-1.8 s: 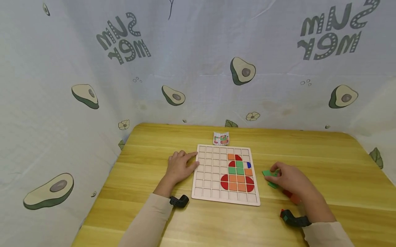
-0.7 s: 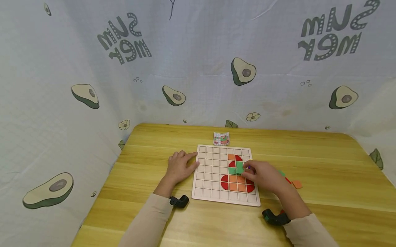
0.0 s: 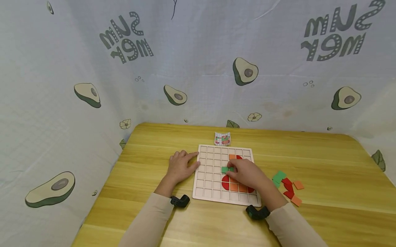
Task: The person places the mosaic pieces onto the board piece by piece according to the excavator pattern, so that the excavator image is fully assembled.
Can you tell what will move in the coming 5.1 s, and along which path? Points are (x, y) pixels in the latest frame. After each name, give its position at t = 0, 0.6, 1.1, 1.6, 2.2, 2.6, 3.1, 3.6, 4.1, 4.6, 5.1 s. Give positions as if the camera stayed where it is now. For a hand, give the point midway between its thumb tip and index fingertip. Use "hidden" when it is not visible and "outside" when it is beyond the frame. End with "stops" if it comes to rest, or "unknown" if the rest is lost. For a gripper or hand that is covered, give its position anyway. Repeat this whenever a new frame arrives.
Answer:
green square tile: (277, 178) hidden hidden (278, 179) (274, 178) (272, 179) (254, 172) (230, 170) (225, 164) stops
right hand: (235, 173) (248, 173) (273, 178) (288, 182) (282, 182) (282, 183) (265, 177) (240, 174) (235, 166) (235, 166) (254, 169)

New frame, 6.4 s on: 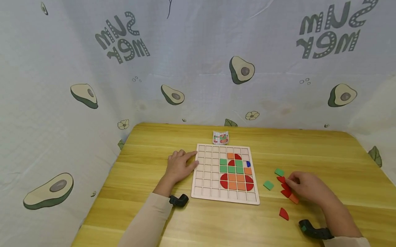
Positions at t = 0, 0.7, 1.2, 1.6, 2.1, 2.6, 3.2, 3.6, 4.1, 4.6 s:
red quarter-circle tile: (282, 180) (271, 175) (255, 166) (230, 162) (223, 156) stops
right hand: (295, 185) (282, 179) (264, 171) (240, 164) (233, 157) (231, 157) (231, 158) (230, 160) (243, 159) (280, 168)

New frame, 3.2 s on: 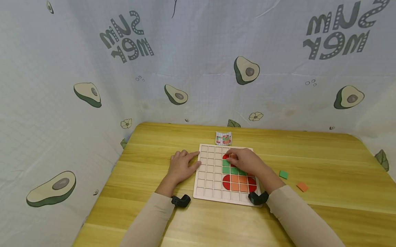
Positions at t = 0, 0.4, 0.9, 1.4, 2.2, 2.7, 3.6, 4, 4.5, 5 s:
orange square tile: (303, 187) (303, 187) (303, 187) (302, 187) (302, 187) (293, 184) (236, 171) (221, 165) stops
right hand: (234, 159) (233, 161) (246, 160) (284, 170) (311, 188) (303, 187) (245, 174) (230, 167) (227, 165) (240, 164)

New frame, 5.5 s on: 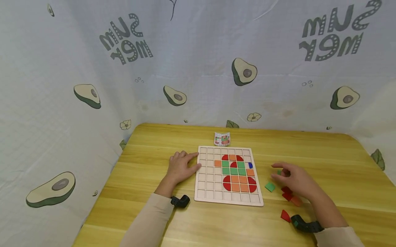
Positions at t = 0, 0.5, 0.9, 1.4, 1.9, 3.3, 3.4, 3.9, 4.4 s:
green square tile: (280, 173) (281, 175) (272, 171) (241, 165) (218, 165) (210, 163) stops
right hand: (278, 173) (290, 178) (281, 175) (250, 169) (226, 168) (239, 168) (246, 170) (290, 183) (291, 191)

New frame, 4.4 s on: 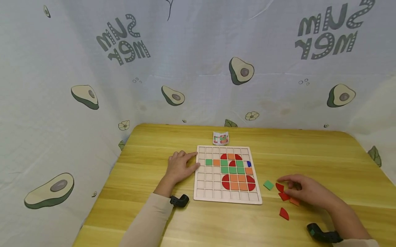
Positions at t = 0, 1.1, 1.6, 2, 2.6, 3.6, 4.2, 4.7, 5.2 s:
red quarter-circle tile: (280, 187) (262, 176) (229, 168) (208, 164) (201, 162) stops
green square tile: (269, 185) (269, 185) (269, 185) (269, 185) (269, 185) (269, 185) (267, 183) (249, 176) (213, 174)
right hand: (289, 189) (269, 180) (237, 171) (216, 166) (209, 164) (263, 170) (275, 187) (257, 180) (221, 177)

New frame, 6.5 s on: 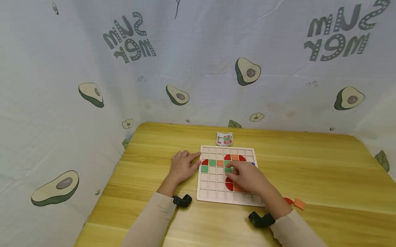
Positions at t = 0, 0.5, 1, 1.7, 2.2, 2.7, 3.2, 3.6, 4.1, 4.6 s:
orange square tile: (299, 204) (300, 204) (301, 204) (296, 201) (260, 190) (226, 183) (207, 179) (204, 176) stops
right hand: (234, 174) (277, 184) (304, 201) (303, 203) (266, 194) (232, 186) (213, 181) (210, 178) (219, 181) (249, 186)

